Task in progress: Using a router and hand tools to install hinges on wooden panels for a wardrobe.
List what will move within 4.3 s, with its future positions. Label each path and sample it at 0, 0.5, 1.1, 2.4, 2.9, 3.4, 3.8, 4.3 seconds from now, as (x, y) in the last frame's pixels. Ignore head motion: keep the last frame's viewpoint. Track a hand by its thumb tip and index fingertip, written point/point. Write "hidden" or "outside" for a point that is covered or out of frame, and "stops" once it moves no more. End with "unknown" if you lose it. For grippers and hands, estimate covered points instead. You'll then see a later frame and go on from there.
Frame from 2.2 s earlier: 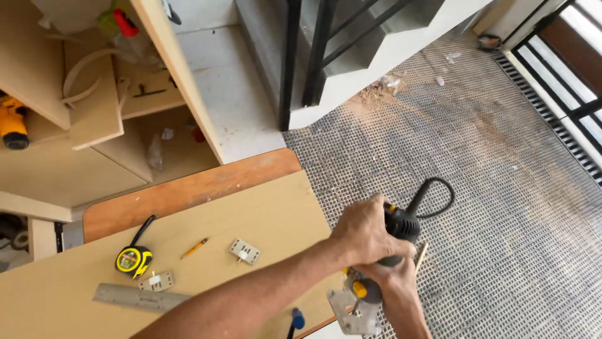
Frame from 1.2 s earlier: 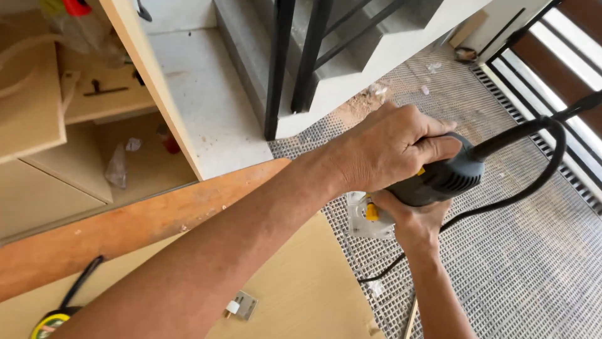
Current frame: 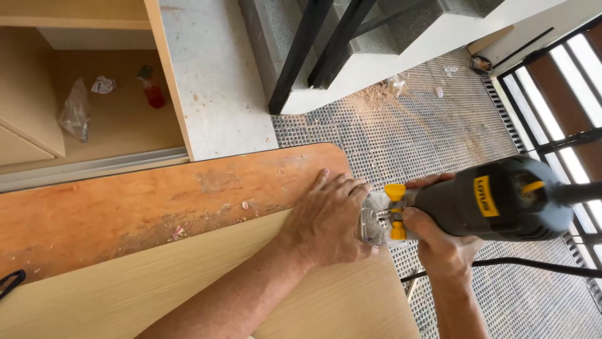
grey and yellow trim router: (461, 205) (449, 205) (444, 202) (421, 204) stops
left hand: (378, 254)/(362, 184) (363, 250)/(352, 190) (350, 246)/(342, 189) (345, 240)/(339, 186) (344, 239)/(338, 188) stops
right hand: (410, 215)/(436, 179) (406, 212)/(439, 171) (399, 203)/(432, 174) (389, 204)/(420, 174) stops

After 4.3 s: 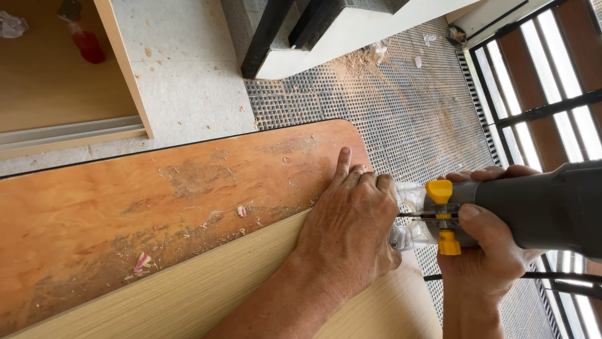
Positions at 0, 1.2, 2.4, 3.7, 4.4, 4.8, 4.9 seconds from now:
grey and yellow trim router: (513, 212) (509, 211) (514, 210) (512, 207) (520, 201) (525, 206) (525, 206)
left hand: (391, 253)/(377, 185) (388, 254)/(378, 184) (390, 248)/(383, 174) (387, 244)/(382, 174) (325, 297)/(299, 221) (411, 273)/(387, 173) (399, 265)/(385, 171)
right hand: (464, 214)/(506, 171) (467, 211)/(507, 167) (475, 211)/(515, 166) (480, 208)/(521, 164) (469, 207)/(514, 166) (481, 207)/(533, 158) (484, 206)/(533, 155)

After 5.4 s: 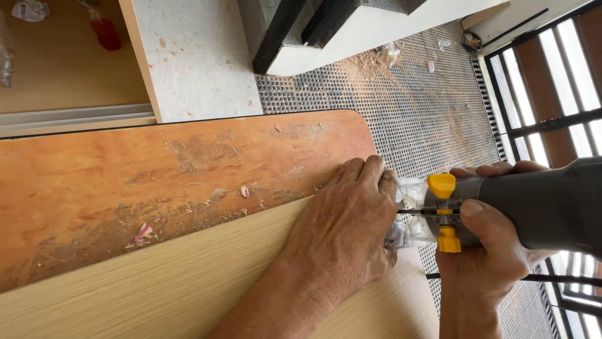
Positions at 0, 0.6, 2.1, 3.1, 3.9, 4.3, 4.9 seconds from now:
left hand: (386, 257)/(381, 181) (387, 255)/(384, 180) (386, 252)/(383, 179) (383, 246)/(382, 178) (382, 245)/(382, 177) (390, 247)/(387, 177) (394, 251)/(388, 174)

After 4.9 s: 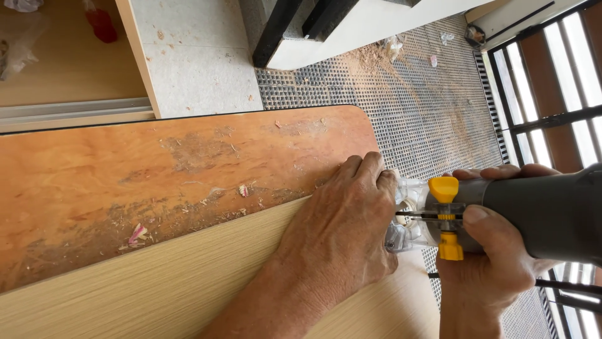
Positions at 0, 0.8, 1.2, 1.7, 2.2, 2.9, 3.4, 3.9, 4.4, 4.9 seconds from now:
grey and yellow trim router: (513, 216) outside outside outside outside outside outside outside outside outside
left hand: (388, 260)/(382, 178) (416, 268)/(411, 149) (430, 242)/(419, 166) (490, 237)/(473, 199) (428, 226)/(431, 214) (444, 226)/(398, 149) (462, 238)/(461, 182) outside outside outside
right hand: (475, 211)/(527, 163) (581, 211)/outside outside outside outside outside outside/(596, 54) outside outside outside

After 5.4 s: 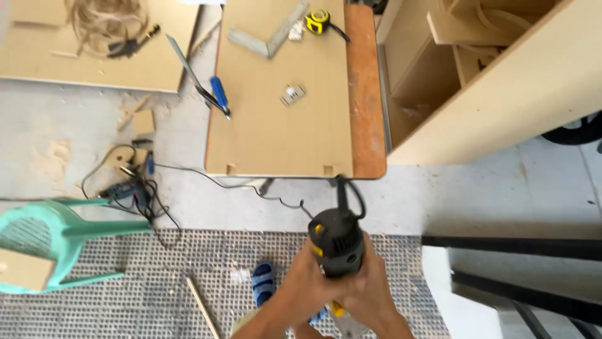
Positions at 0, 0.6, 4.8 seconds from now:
grey and yellow trim router: (339, 256) (298, 255) outside
left hand: (361, 284)/(340, 238) (275, 286)/(264, 213) outside
right hand: (322, 276)/(337, 242) (282, 266)/(278, 254) unknown

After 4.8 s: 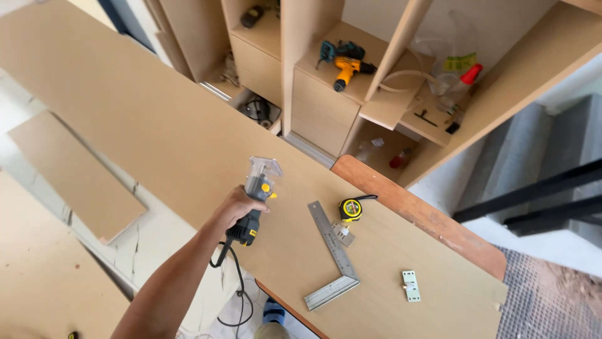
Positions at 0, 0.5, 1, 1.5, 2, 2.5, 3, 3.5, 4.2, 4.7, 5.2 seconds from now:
grey and yellow trim router: (252, 205) (263, 193) (257, 197) stops
metal hinge plate with white roller: (411, 286) (411, 286) (411, 286) (432, 306) (491, 315) (531, 324) (528, 327) (531, 331) (533, 338) (536, 338) outside
yellow pencil: hidden hidden (329, 263) (348, 268) (348, 268) (348, 268) (348, 268) hidden hidden hidden hidden
left hand: (267, 211)/(257, 198) (270, 197)/(256, 180) (287, 225)/(276, 184) outside/(308, 329) outside outside/(541, 336) outside outside outside stops

